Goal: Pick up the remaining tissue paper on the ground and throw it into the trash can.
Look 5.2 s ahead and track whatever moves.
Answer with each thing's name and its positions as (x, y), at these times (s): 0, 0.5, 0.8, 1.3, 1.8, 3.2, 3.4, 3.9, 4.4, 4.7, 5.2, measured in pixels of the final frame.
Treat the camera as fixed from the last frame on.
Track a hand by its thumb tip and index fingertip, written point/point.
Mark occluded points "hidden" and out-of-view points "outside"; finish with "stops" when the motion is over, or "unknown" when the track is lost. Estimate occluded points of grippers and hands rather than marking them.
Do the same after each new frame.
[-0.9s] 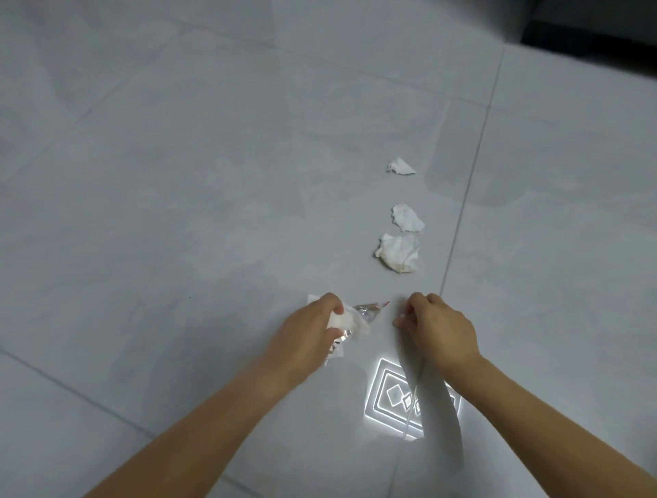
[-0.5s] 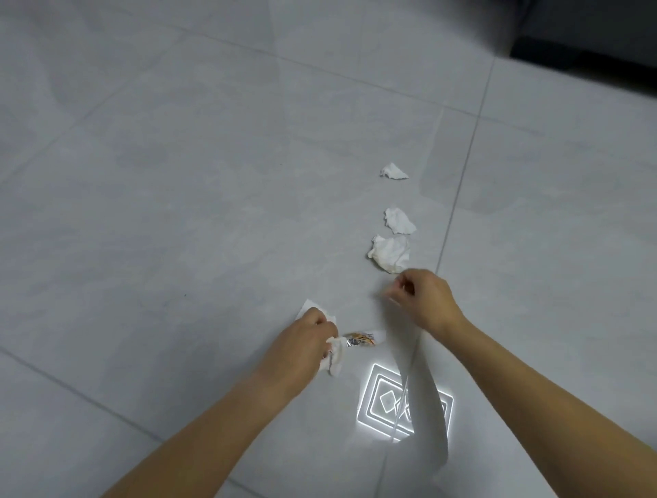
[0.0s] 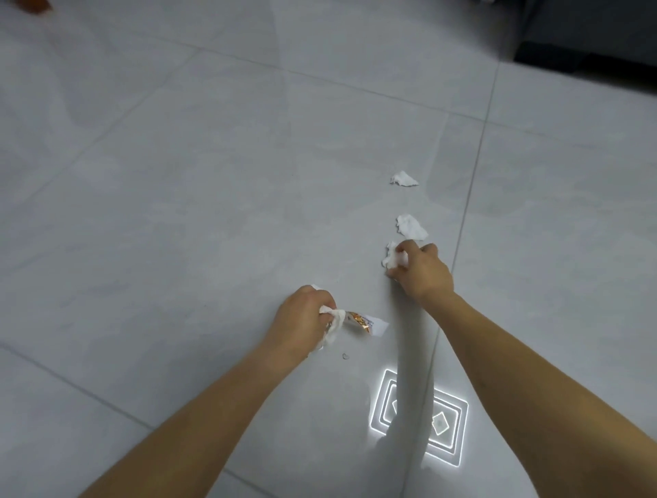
bunch of tissue and snack wrapper: (338, 323) (354, 322) (529, 382) hidden hidden hidden hidden hidden hidden hidden hidden
large crumpled white tissue: (395, 258) (409, 298) (651, 382) hidden hidden hidden hidden hidden hidden hidden hidden
medium white tissue piece: (411, 227) (411, 227) (411, 227) (411, 227) (411, 227) (411, 227) (411, 227) (411, 227) (433, 237) (641, 217) hidden
small white tissue scrap: (404, 180) (404, 180) (404, 180) (404, 180) (404, 180) (404, 180) (404, 180) (404, 180) (433, 194) (607, 229) hidden
left hand: (331, 312)/(330, 321) (342, 306)/(350, 310) (521, 356)/(536, 370) unknown
right hand: (392, 267)/(402, 254) (402, 303)/(405, 307) (633, 391)/(655, 401) unknown

